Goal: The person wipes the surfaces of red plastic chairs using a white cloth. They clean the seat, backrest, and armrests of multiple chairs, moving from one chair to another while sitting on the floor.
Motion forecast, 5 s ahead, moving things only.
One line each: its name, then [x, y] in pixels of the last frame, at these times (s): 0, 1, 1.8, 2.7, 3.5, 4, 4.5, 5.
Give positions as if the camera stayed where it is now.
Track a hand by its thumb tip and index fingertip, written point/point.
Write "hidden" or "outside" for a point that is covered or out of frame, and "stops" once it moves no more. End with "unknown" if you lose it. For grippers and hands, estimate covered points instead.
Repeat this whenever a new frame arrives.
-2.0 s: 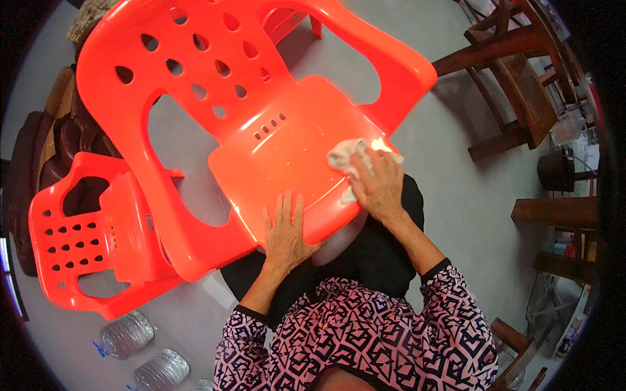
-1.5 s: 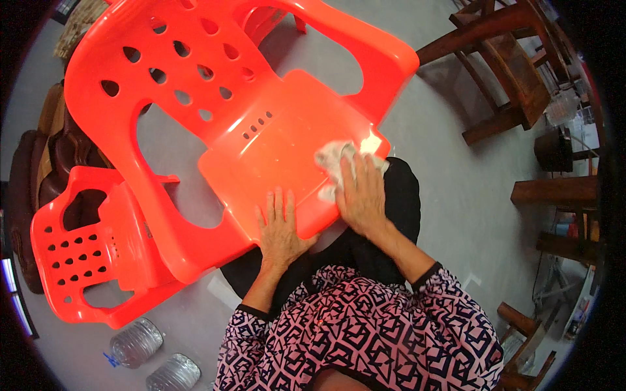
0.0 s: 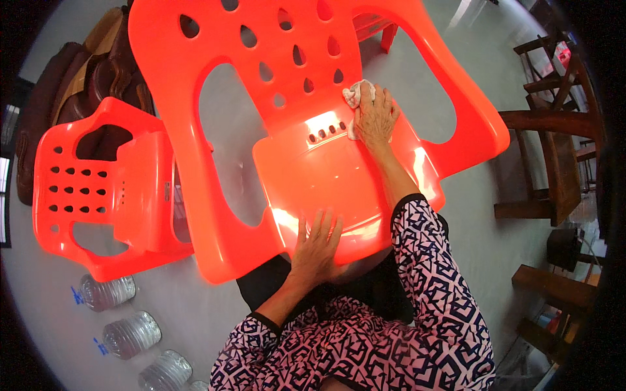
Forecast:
red plastic armchair: [324, 125] [321, 109] [322, 122] [328, 117] [320, 113] [326, 115] [321, 117] [319, 117]
white cloth: [358, 98] [316, 133] [372, 119] [401, 149] [383, 186] [391, 148] [375, 191] [365, 130]
left hand: [349, 262]/[338, 217] [349, 258]/[337, 225] [346, 257]/[335, 226] [343, 245]/[332, 214] [335, 241]/[326, 207] [336, 244]/[326, 210] [343, 248]/[332, 217] [345, 252]/[336, 224]
right hand: [360, 109]/[363, 84] [323, 143]/[314, 125] [374, 130]/[372, 111] [405, 162]/[414, 147] [375, 206]/[389, 187] [392, 154]/[403, 142] [369, 210]/[381, 189] [366, 142]/[373, 120]

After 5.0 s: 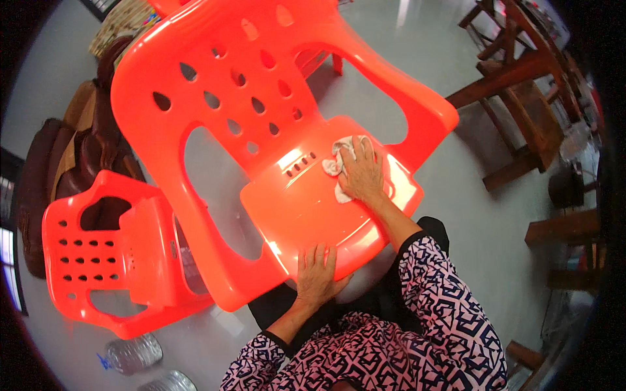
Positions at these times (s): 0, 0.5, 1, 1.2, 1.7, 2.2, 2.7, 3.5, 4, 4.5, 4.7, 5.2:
red plastic armchair: [296, 159] [296, 160] [301, 159] [298, 151] [300, 158] [303, 158] [299, 161] [297, 170] [296, 168] [297, 162] [300, 165] [318, 161]
white cloth: [341, 159] [306, 194] [305, 198] [288, 173] [283, 240] [249, 189] [263, 229] [280, 247] [265, 224] [276, 173] [323, 162] [359, 223]
left hand: [349, 274]/[332, 248] [350, 271]/[332, 245] [347, 277]/[335, 253] [347, 278]/[335, 255] [345, 275]/[337, 259] [345, 280]/[335, 264] [343, 274]/[333, 258] [225, 288]/[197, 268] [233, 287]/[224, 276] [235, 286]/[229, 280] [237, 278]/[228, 271] [259, 270]/[236, 257]
right hand: [345, 170]/[345, 149] [316, 199]/[304, 184] [312, 204]/[304, 186] [289, 180]/[285, 162] [295, 251]/[279, 241] [248, 191]/[247, 180] [275, 241]/[260, 238] [285, 261]/[276, 255] [275, 234]/[263, 225] [285, 179]/[274, 166] [333, 170]/[327, 153] [363, 230]/[365, 208]

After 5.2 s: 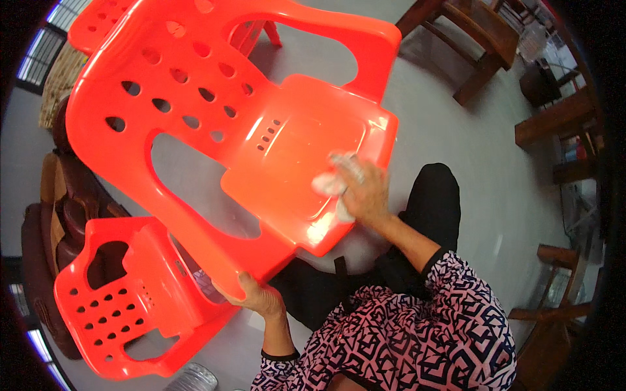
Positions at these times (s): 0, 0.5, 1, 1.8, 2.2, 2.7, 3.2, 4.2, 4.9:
red plastic armchair: [262, 132] [264, 134] [250, 146] [237, 165] [238, 167] [244, 162] [249, 162] [239, 150] [252, 145]
white cloth: [338, 183] [387, 146] [387, 140] [368, 147] [368, 163] [369, 151] [358, 157] [336, 213] [320, 207]
left hand: [237, 268]/[214, 261] [232, 269]/[211, 252] [196, 294]/[180, 283] [311, 264]/[289, 239] [309, 267]/[289, 244] [314, 251]/[296, 224] [316, 253]/[302, 225] [253, 274]/[231, 266] [292, 236]/[270, 227]
right hand: [346, 189]/[338, 164] [391, 145]/[390, 143] [384, 136]/[377, 134] [370, 143]/[361, 135] [367, 153]/[364, 152] [372, 151]/[371, 140] [361, 167]/[362, 153] [332, 229]/[342, 207] [327, 218]/[323, 202]

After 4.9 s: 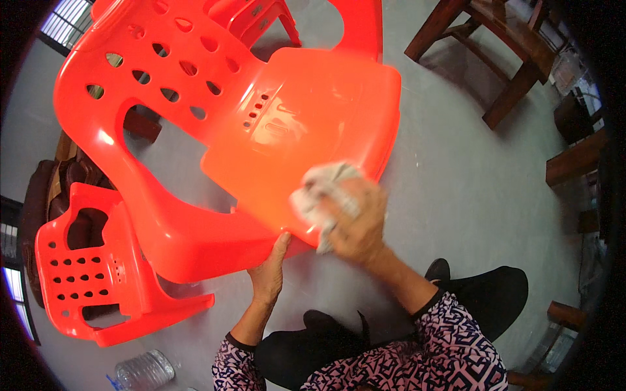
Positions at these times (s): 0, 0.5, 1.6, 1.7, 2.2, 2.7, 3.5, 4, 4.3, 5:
red plastic armchair: [252, 111] [248, 112] [250, 110] [248, 112] [252, 110] [253, 110] [247, 112] [249, 109] [243, 109] [209, 125]
white cloth: [326, 198] [328, 121] [234, 191] [232, 189] [317, 212] [401, 103] [279, 210] [305, 177] [265, 167] [283, 153]
left hand: [284, 233]/[260, 217] [290, 242]/[281, 232] [279, 235]/[270, 225] [268, 234]/[257, 221] [273, 239]/[259, 223] [273, 240]/[259, 224] [260, 236]/[260, 222] [273, 237]/[272, 223] [247, 252]/[231, 226] [217, 252]/[201, 212]
right hand: [333, 215]/[329, 192] [335, 125]/[330, 110] [237, 197]/[226, 192] [236, 199]/[227, 194] [314, 222]/[319, 196] [408, 90]/[402, 89] [282, 229]/[269, 206] [311, 174]/[299, 163] [273, 171]/[261, 167] [273, 157]/[263, 140]

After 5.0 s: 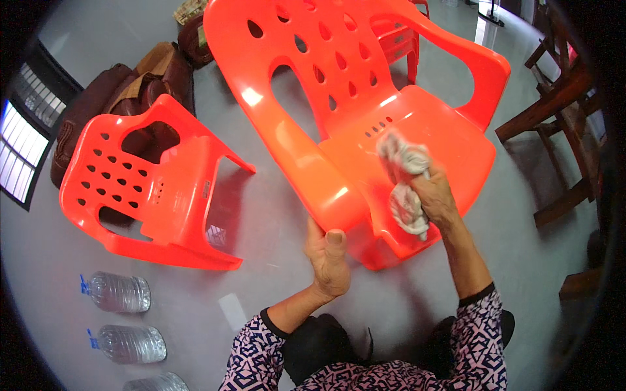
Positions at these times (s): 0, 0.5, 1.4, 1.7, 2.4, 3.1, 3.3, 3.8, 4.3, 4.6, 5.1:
red plastic armchair: [374, 125] [383, 132] [412, 121] [405, 130] [403, 135] [405, 126] [403, 126] [387, 128] [375, 124] [375, 123] [373, 105]
white cloth: [405, 179] [368, 231] [392, 210] [391, 237] [367, 272] [446, 201] [461, 187] [433, 186] [411, 214] [348, 195] [265, 111]
left hand: [328, 231]/[318, 190] [315, 252]/[312, 202] [389, 153]/[376, 130] [380, 193]/[362, 166] [342, 168]/[349, 150] [350, 173]/[355, 156] [348, 175]/[354, 158] [353, 221]/[339, 187] [385, 259]/[378, 223] [402, 263]/[405, 227] [419, 253]/[408, 202]
right hand: [397, 178]/[393, 160] [338, 245]/[355, 226] [372, 227]/[387, 208] [377, 245]/[380, 236] [366, 279]/[367, 267] [435, 210]/[453, 189] [455, 197]/[466, 173] [432, 196]/[431, 176] [413, 244]/[408, 217] [373, 227]/[344, 213] [278, 131]/[259, 125]

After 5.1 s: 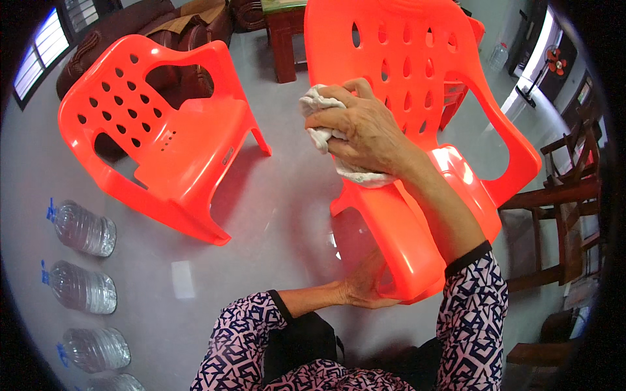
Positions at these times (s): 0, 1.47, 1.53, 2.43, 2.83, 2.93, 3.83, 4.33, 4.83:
red plastic armchair: [416, 156] [404, 166] [405, 167] [427, 172] [428, 160] [429, 166] [424, 172] [439, 176] [459, 194]
white cloth: [328, 122] [355, 227] [360, 235] [373, 218] [393, 174] [413, 163] [434, 208] [513, 188] [518, 259]
left hand: [402, 297]/[410, 253] [381, 293]/[393, 261] [375, 287]/[384, 248] [340, 159]/[337, 156] [340, 168]/[334, 157] [342, 173]/[336, 159] [332, 159]/[333, 156] [346, 191]/[338, 165] [312, 167]/[310, 135]
right hand: [332, 147]/[316, 132] [376, 275]/[365, 261] [383, 287]/[363, 268] [374, 239]/[365, 220] [392, 181]/[394, 162] [410, 168]/[416, 152] [434, 220]/[435, 207] [528, 163]/[524, 164] [529, 240]/[532, 232]

